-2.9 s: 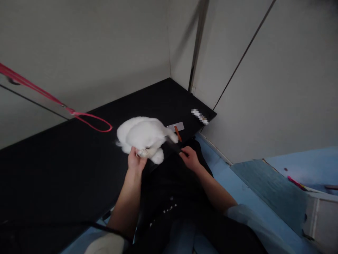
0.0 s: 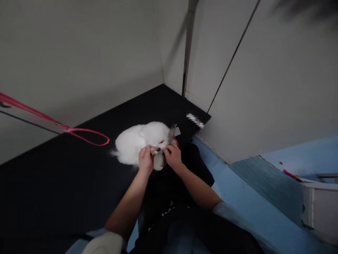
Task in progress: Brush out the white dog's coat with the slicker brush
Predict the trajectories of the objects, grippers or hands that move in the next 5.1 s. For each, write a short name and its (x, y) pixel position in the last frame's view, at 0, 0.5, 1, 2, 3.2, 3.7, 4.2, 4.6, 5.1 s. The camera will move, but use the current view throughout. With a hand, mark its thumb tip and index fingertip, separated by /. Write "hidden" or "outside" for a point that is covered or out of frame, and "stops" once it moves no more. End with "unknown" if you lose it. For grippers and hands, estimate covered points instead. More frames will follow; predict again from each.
slicker brush with orange-brown handle: (176, 133) (176, 133) (176, 133) (176, 133) (176, 133) (176, 133) (153, 131) (143, 140) (145, 156)
metal grooming comb: (172, 135) (187, 127) (170, 132) (183, 121) (167, 128) (185, 125) (187, 129) stops
left hand: (148, 143)/(149, 151) (174, 118)/(173, 117) (174, 119)/(174, 118) unknown
right hand: (163, 150)/(162, 152) (177, 137)/(174, 137) (174, 145)/(172, 140) (180, 136)/(178, 131) (173, 138)/(170, 135) (184, 130)/(184, 130) (156, 138)/(157, 133) (149, 155)/(147, 158) (146, 160)/(146, 162)

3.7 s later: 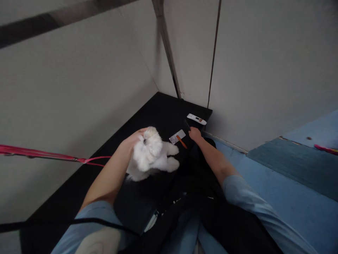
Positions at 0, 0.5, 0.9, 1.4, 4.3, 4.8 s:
slicker brush with orange-brown handle: (178, 138) (157, 141) (150, 152) (155, 167) (157, 175) (151, 161)
left hand: (152, 137)/(151, 132) (148, 134)/(144, 131) (147, 133)/(145, 132) (148, 134)/(147, 134) (143, 134)/(142, 135) unknown
right hand: (188, 131)/(188, 131) (161, 147)/(161, 142) (158, 165)/(158, 168) (156, 170)/(157, 172) (153, 177)/(156, 178) (160, 174)/(163, 176)

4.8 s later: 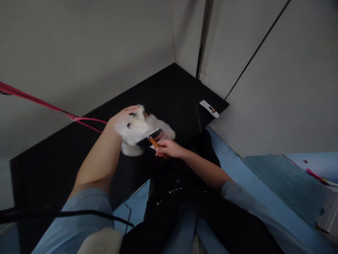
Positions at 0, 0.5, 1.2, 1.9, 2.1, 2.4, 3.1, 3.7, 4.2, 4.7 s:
slicker brush with orange-brown handle: (151, 140) (160, 157) (149, 167) (144, 148) (162, 144) (158, 134) (169, 118) (161, 127) (161, 130) (162, 128)
right hand: (157, 155)/(159, 158) (156, 160)/(158, 162) (149, 169)/(152, 171) (154, 152)/(154, 153) (164, 150)/(164, 147) (162, 147)/(162, 144) (168, 127)/(169, 126) (167, 127)/(168, 126) (167, 130)/(168, 128) (167, 131)/(168, 127)

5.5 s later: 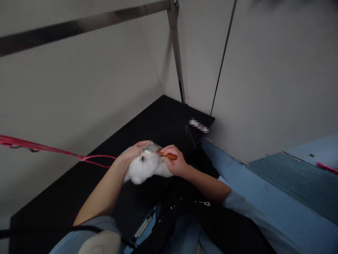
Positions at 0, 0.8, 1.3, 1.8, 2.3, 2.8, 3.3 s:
slicker brush with orange-brown handle: (159, 152) (146, 175) (146, 186) (150, 165) (143, 165) (161, 154) (145, 168)
left hand: (153, 146)/(149, 147) (140, 158)/(136, 165) (138, 153)/(136, 158) (130, 152)/(134, 155) (127, 155)/(132, 159) (118, 172)/(124, 173) (121, 176)/(126, 184)
right hand: (161, 157)/(163, 155) (153, 192)/(152, 196) (154, 191)/(148, 194) (160, 176)/(156, 180) (157, 172)/(150, 176) (162, 156)/(161, 158) (158, 160)/(153, 162)

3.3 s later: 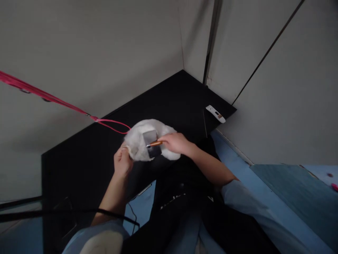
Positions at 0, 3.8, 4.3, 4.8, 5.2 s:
slicker brush with orange-brown handle: (153, 144) (165, 147) (163, 152) (159, 154) (164, 144)
small white dog: (149, 140) (147, 148) (148, 149) (148, 148) (150, 146)
left hand: (130, 146)/(133, 154) (136, 162)/(138, 160) (135, 161)/(140, 161) (138, 160)/(141, 161) (145, 156)/(146, 157)
right hand: (167, 140)/(162, 141) (164, 155)/(169, 156) (163, 157)/(168, 158) (162, 155)/(167, 154) (165, 145)/(169, 142)

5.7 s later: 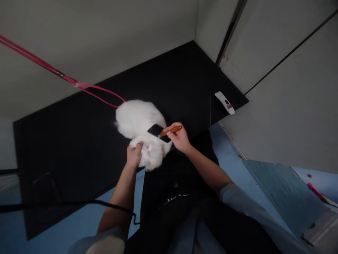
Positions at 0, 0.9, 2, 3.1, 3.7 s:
slicker brush with orange-brown handle: (162, 133) (161, 140) (174, 144) (164, 154) (162, 148)
left hand: (140, 143)/(141, 148) (151, 149)/(149, 148) (150, 156)/(147, 157) (149, 160)/(149, 157) (157, 167)/(157, 167)
right hand: (162, 136)/(167, 132) (165, 134)/(170, 131) (176, 142)/(180, 140) (171, 149)/(172, 146) (162, 140)/(163, 137)

